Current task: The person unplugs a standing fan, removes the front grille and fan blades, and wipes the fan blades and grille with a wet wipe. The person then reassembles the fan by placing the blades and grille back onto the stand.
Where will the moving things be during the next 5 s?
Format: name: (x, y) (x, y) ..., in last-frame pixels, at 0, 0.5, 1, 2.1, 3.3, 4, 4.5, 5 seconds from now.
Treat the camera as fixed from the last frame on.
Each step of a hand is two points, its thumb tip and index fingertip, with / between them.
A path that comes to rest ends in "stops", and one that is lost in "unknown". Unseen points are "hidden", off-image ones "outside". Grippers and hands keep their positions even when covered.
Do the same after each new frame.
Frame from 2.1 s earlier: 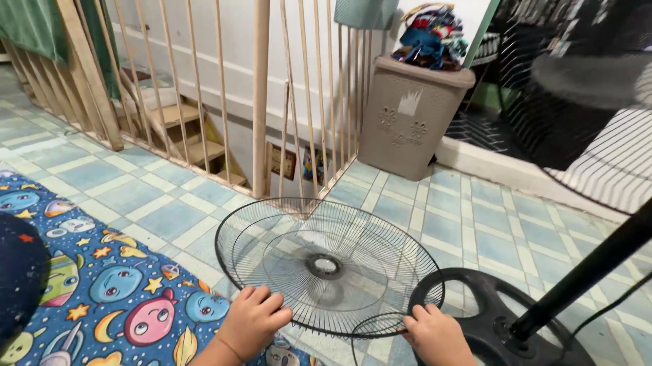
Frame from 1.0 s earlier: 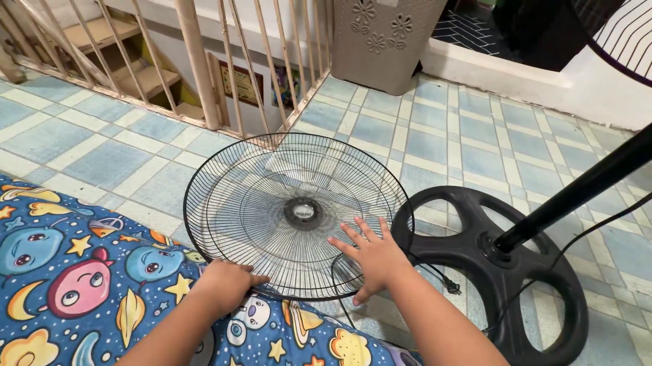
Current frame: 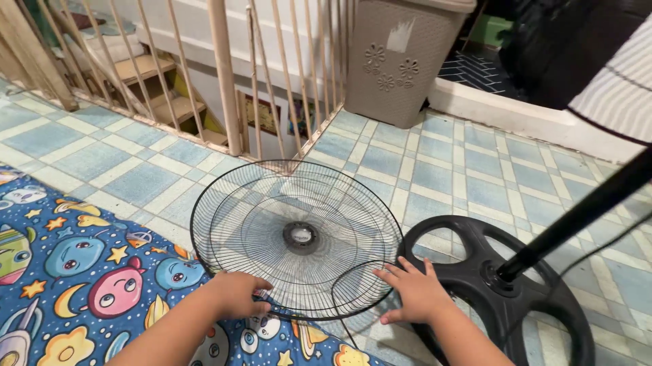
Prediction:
black power cord: (514, 325) (514, 325) (514, 325) outside outside outside outside outside
left hand: (267, 311)/(268, 288) (357, 320)/(360, 295) (398, 344)/(411, 331) (540, 352)/(513, 349) (521, 286)/(513, 273) unknown
right hand: (383, 326)/(375, 271) outside/(442, 344) outside outside/(632, 344) outside unknown

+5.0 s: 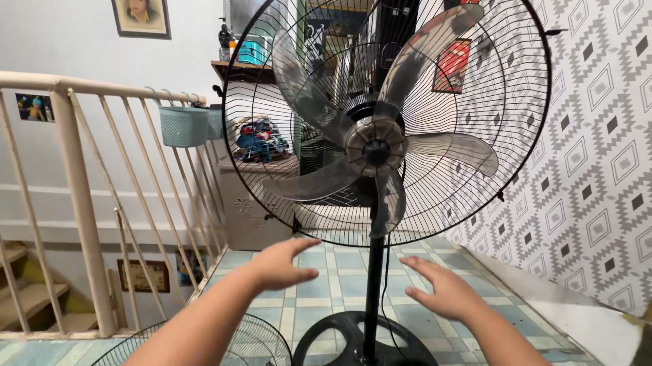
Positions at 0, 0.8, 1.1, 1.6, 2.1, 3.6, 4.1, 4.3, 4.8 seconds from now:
left hand: (315, 274)/(318, 238) (304, 205)/(292, 170) (329, 188)/(314, 157) (357, 143)/(339, 145) (358, 154)/(334, 154) (364, 154)/(328, 138) (364, 156)/(334, 127) (365, 156)/(342, 131) (361, 164)/(331, 135)
right hand: (408, 291)/(402, 258) (424, 206)/(427, 158) (391, 184)/(397, 139) (366, 173)/(378, 149) (367, 166)/(377, 149) (369, 165)/(387, 148) (366, 160)/(393, 150) (362, 160)/(394, 154) (366, 170)/(389, 154)

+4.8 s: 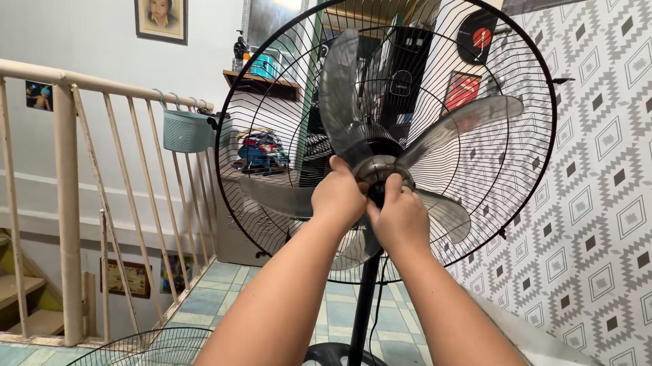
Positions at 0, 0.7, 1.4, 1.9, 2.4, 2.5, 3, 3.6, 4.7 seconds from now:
left hand: (361, 195)/(333, 161) (360, 197)/(332, 173) (360, 191)/(325, 172) (356, 193)/(324, 166) (361, 194)/(336, 161) (362, 193)/(337, 159) (366, 185)/(326, 163) (365, 193)/(324, 163) (365, 191)/(321, 168)
right hand: (366, 202)/(392, 188) (368, 207)/(388, 194) (366, 208)/(397, 204) (363, 207)/(395, 207) (367, 203)/(400, 208) (367, 202)/(401, 207) (395, 179)/(384, 218) (382, 203)/(394, 193) (383, 210)/(383, 190)

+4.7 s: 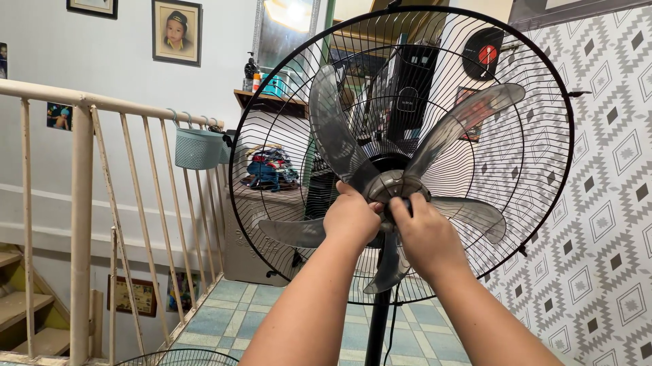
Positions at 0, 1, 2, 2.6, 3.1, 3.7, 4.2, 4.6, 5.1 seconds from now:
small black blade cap nut: (398, 209) (401, 210) (397, 210) (397, 210) (396, 210) (399, 212) (400, 219) (427, 222) (428, 219)
right hand: (400, 225)/(399, 205) (386, 209)/(418, 205) (393, 226)/(395, 193) (392, 224)/(395, 204) (390, 218)/(404, 204) (393, 216)/(415, 212) (403, 201)/(410, 214) (415, 225)/(431, 215) (387, 220)/(443, 181)

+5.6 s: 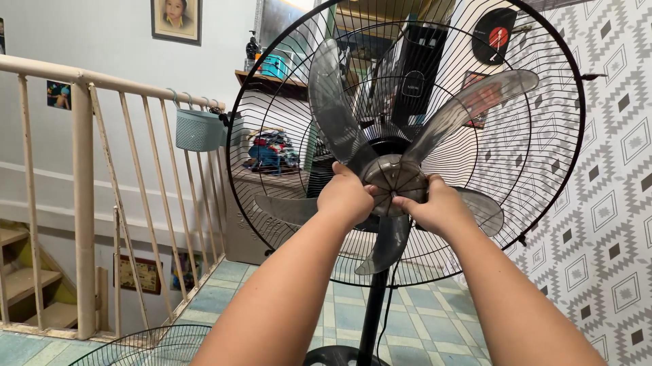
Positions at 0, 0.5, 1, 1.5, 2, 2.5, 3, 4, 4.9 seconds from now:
translucent gray five-blade rotor: (393, 186) (397, 190) (397, 197) (402, 199) (394, 220) (295, 269) (224, 353) outside outside
small black blade cap nut: (432, 200) (433, 198) (436, 204) (439, 208) (436, 244) outside outside hidden outside
left hand: (373, 188)/(331, 162) (376, 189)/(334, 167) (377, 194)/(334, 171) (382, 197)/(345, 171) (372, 223)/(343, 197) (217, 263)/(216, 253) (72, 333)/(109, 362) outside outside
right hand: (396, 202)/(425, 188) (400, 205)/(428, 193) (401, 211)/(431, 197) (404, 211)/(434, 197) (395, 236)/(431, 218) (276, 305)/(312, 279) outside/(245, 343) outside outside

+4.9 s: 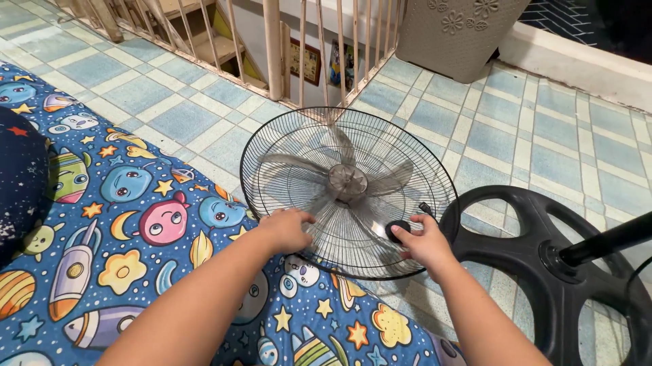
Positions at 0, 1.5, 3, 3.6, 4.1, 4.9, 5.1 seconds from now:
small black blade cap nut: (397, 231) (404, 273) hidden hidden hidden hidden hidden
left hand: (310, 241)/(313, 221) (623, 198)/(597, 130) unknown
right hand: (393, 228)/(410, 221) outside unknown

